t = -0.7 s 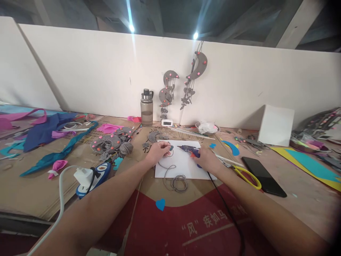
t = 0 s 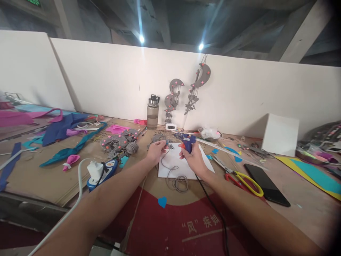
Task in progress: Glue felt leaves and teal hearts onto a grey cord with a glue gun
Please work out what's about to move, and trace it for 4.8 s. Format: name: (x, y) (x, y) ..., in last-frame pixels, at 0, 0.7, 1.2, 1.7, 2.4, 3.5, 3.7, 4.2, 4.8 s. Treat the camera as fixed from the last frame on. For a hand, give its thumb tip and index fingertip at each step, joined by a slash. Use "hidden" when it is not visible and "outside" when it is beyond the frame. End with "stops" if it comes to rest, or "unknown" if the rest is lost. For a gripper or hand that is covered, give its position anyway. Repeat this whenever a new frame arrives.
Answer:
blue hot glue gun: (187, 142) (183, 147) stops
right hand: (183, 148)/(186, 142) (180, 152)/(182, 149) stops

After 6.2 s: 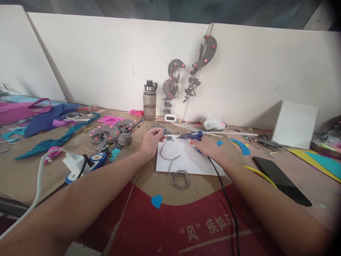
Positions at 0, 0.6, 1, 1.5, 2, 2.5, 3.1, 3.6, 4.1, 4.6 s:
small teal and grey felt piece: (165, 132) (171, 130) (172, 131) (174, 134) (174, 135) (180, 138) (172, 136) stops
left hand: (165, 130)/(164, 131) (169, 130)/(170, 129) (172, 130)/(170, 134) (173, 135)/(173, 138) (173, 137)/(173, 137) (174, 140)/(174, 140) (169, 138)/(170, 139) (175, 138)/(174, 140) (176, 139)/(176, 139) (171, 141)/(172, 141)
right hand: (192, 140)/(197, 146) (170, 135)/(176, 129) (177, 131)/(178, 133) (178, 133)/(177, 134) (177, 134)/(175, 135) (178, 138)/(176, 139) (177, 135)/(174, 135) (178, 137)/(177, 138) (178, 136)/(177, 137) (175, 137)/(174, 138)

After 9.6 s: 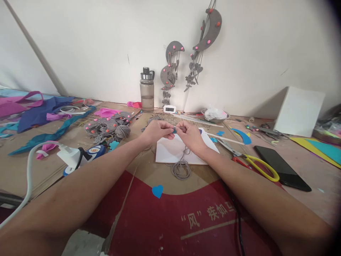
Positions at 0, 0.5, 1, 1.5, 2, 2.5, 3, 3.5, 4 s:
blue hot glue gun: (200, 132) (200, 132) (200, 132) (200, 132) (195, 132) (200, 122) (189, 117) (183, 120) (182, 121)
grey cord: (181, 162) (181, 162) (181, 162) (181, 166) (175, 162) stops
small teal and grey felt piece: (175, 131) (173, 131) (170, 126) (160, 116) (162, 121) (167, 129) (163, 122) stops
left hand: (175, 131)/(175, 131) (174, 131)/(173, 132) (171, 124)/(168, 125) (160, 115)/(157, 117) (164, 120)/(161, 122) (169, 129)/(166, 131) (164, 120)/(162, 123) (161, 119)/(161, 120) (164, 118)/(161, 121)
right hand: (177, 128)/(176, 130) (176, 130)/(175, 130) (176, 129)/(176, 130) (172, 131)/(171, 136) (192, 134)/(199, 137) (200, 131)/(200, 133) (184, 129)/(184, 124) (181, 131)/(182, 128) (181, 133)/(182, 129)

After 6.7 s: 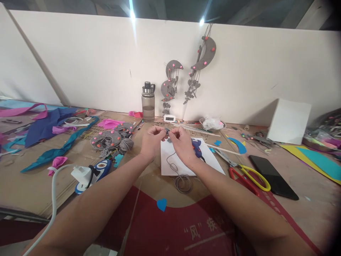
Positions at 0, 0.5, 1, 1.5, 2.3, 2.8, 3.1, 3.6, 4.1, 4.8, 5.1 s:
blue hot glue gun: (197, 146) (197, 146) (197, 146) (197, 146) (197, 146) (197, 146) (197, 146) (192, 143) (196, 138) (181, 130) (180, 130)
small teal and grey felt piece: (167, 132) (169, 133) (173, 133) (169, 135) (172, 137) (164, 132) (156, 126) stops
left hand: (166, 131)/(165, 132) (169, 133)/(167, 134) (172, 133)/(172, 133) (170, 133)/(168, 135) (171, 135)/(171, 136) (163, 131)/(163, 132) (156, 124)/(155, 126) stops
right hand: (170, 132)/(171, 134) (171, 132)/(173, 132) (175, 133)/(176, 134) (172, 136)/(172, 134) (175, 135)/(174, 137) (169, 138)/(169, 138) (168, 140)/(168, 148) (191, 147)/(197, 148) (194, 144)/(197, 146) (178, 138)/(177, 133) (176, 139)/(176, 133)

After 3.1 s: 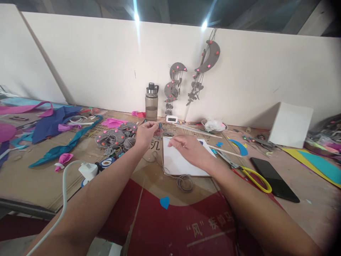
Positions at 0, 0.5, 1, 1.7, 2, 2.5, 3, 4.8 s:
blue hot glue gun: (201, 143) (194, 144) (198, 139) (185, 130) (184, 130) (183, 131) (183, 132) hidden
right hand: (173, 140)/(172, 148) (193, 148)/(199, 149) (196, 145)/(199, 147) (181, 138)/(180, 133) stops

